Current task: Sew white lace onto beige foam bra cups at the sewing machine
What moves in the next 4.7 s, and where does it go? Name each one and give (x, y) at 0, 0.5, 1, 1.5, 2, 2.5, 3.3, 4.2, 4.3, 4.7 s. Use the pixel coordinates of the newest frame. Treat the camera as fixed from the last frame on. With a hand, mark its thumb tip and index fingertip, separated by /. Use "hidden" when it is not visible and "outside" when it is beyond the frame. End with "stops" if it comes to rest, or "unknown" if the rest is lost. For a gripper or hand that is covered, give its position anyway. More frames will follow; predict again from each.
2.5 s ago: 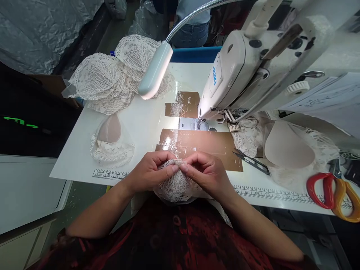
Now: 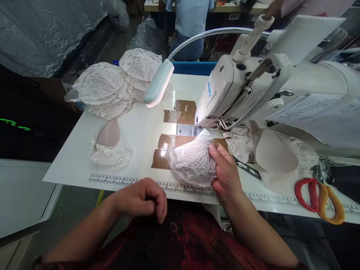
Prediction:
beige foam bra cup with white lace: (192, 159) (178, 191) (177, 186) (172, 133) (178, 142) (179, 132) (179, 132) (145, 154) (145, 154) (153, 164)
beige foam bra cup with white lace: (110, 145) (110, 145) (110, 145) (110, 145) (110, 145) (110, 145) (110, 145) (112, 177) (137, 203) (180, 231)
left hand: (165, 207)/(163, 212) (182, 183)/(181, 180) (181, 162)/(172, 167) (192, 143)/(190, 151) (192, 146)/(195, 144) (194, 137)/(195, 136) (188, 135)/(190, 126) (83, 180)/(97, 175) (110, 207)/(123, 198) (151, 212)/(156, 194)
right hand: (205, 146)/(204, 146) (183, 181)/(187, 184) (189, 169)/(192, 169) (208, 146)/(202, 147) (203, 150)/(195, 147) (206, 145)/(195, 136) (204, 144)/(195, 137) (175, 199)/(168, 158) (165, 227)/(153, 180) (192, 241)/(181, 209)

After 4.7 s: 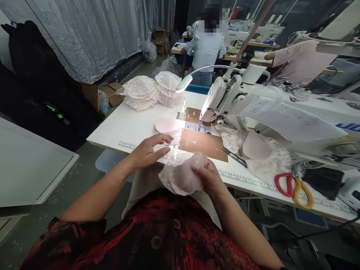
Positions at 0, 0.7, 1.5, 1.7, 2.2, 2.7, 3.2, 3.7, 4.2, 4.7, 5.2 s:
beige foam bra cup with white lace: (170, 133) (143, 123) stops
beige foam bra cup with white lace: (183, 175) (186, 163) (188, 154) (186, 149) (187, 148) (183, 147) (184, 146) (184, 152) (182, 151) (186, 149) (194, 146)
left hand: (169, 148)/(172, 144) (184, 162)/(195, 150) (181, 149)/(187, 147) (175, 149)/(180, 146) (178, 134)/(183, 134) (177, 122)/(182, 128) (171, 137)/(168, 136) (184, 143)/(183, 146) (186, 136)/(184, 140) (186, 139)/(188, 141) (181, 138)/(187, 138)
right hand: (192, 163)/(186, 157) (192, 164)/(190, 165) (197, 143)/(201, 146) (200, 138)/(203, 143) (196, 140)/(195, 143) (197, 138)/(197, 149) (202, 135)/(202, 144) (186, 139)/(187, 142) (189, 135)/(191, 141) (193, 134)/(193, 139) (208, 130)/(207, 135)

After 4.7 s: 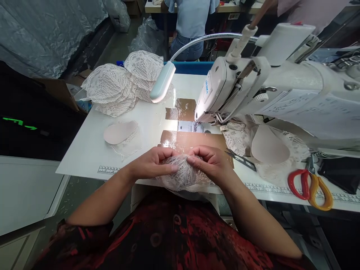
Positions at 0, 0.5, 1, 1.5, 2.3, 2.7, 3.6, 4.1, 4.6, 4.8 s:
beige foam bra cup with white lace: (181, 173) (190, 163) (189, 159) (188, 159) (182, 161) (176, 160) (174, 174) (176, 172) (180, 173) (183, 176)
left hand: (179, 170)/(181, 167) (172, 165)/(180, 158) (174, 168)/(178, 164) (171, 159)/(174, 167) (173, 166)/(177, 158) (157, 163)/(160, 158) (180, 159)/(178, 162) (181, 158)/(180, 161) (184, 157)/(182, 163) (189, 156)/(182, 162)
right hand: (187, 158)/(188, 161) (207, 145)/(207, 146) (209, 144)/(209, 145) (205, 145)/(206, 143) (201, 146)/(201, 149) (195, 152)/(196, 156) (180, 161)/(181, 152) (182, 157)/(183, 160) (187, 157)/(189, 162) (188, 155)/(190, 160)

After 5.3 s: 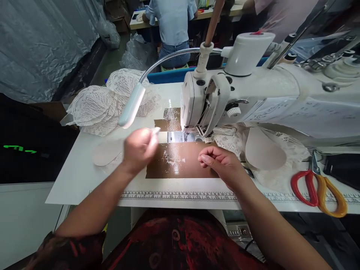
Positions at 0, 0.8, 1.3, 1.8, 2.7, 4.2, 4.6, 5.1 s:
beige foam bra cup with white lace: (141, 146) (167, 146) (168, 142) (167, 139) (174, 169) (166, 158) stops
left hand: (156, 134)/(151, 146) (183, 151)/(186, 149) (184, 145)/(187, 143) (179, 142)/(184, 135) (180, 159)/(187, 155) (177, 157)/(176, 160) (175, 157)/(172, 161) (175, 161)/(177, 160)
right hand: (203, 156)/(201, 157) (193, 152)/(185, 150) (196, 151)/(186, 146) (196, 152)/(186, 147) (194, 153)/(185, 148) (195, 160)/(187, 160) (192, 160)/(182, 156) (197, 169)/(187, 167)

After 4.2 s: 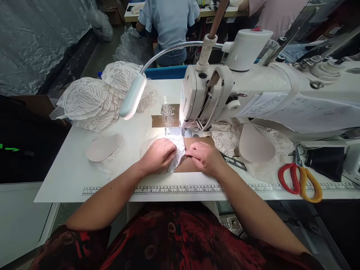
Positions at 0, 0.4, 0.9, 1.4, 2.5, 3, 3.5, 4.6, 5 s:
beige foam bra cup with white lace: (164, 153) (163, 153) (165, 153) (163, 152) (162, 152) (163, 151) (163, 152) (163, 136) (162, 133)
left hand: (175, 152)/(174, 155) (174, 152)/(171, 156) (174, 156)/(175, 154) (174, 159)/(184, 158) (176, 158)/(186, 154) (173, 155)/(182, 147) (177, 153)/(184, 148) (171, 141)/(181, 134) (173, 141)/(182, 139)
right hand: (193, 154)/(184, 155) (189, 154)/(180, 150) (194, 163)/(184, 161) (195, 164)/(185, 161) (196, 162)/(185, 157) (196, 161)/(186, 158) (195, 160)/(186, 157) (192, 148)/(184, 146) (192, 145)/(183, 140)

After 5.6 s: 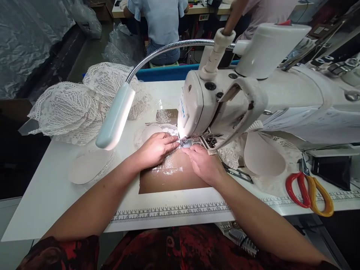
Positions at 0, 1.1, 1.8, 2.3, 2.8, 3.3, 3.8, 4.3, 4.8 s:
beige foam bra cup with white lace: (157, 142) (165, 167) (164, 166) (164, 157) (164, 152) (163, 147) stops
left hand: (169, 149)/(180, 144) (178, 163)/(175, 163) (177, 161)/(182, 153) (175, 157)/(182, 151) (176, 158)/(181, 153) (176, 155)/(180, 147) (175, 159)/(179, 149) (176, 163)/(181, 156) (176, 161)/(177, 155)

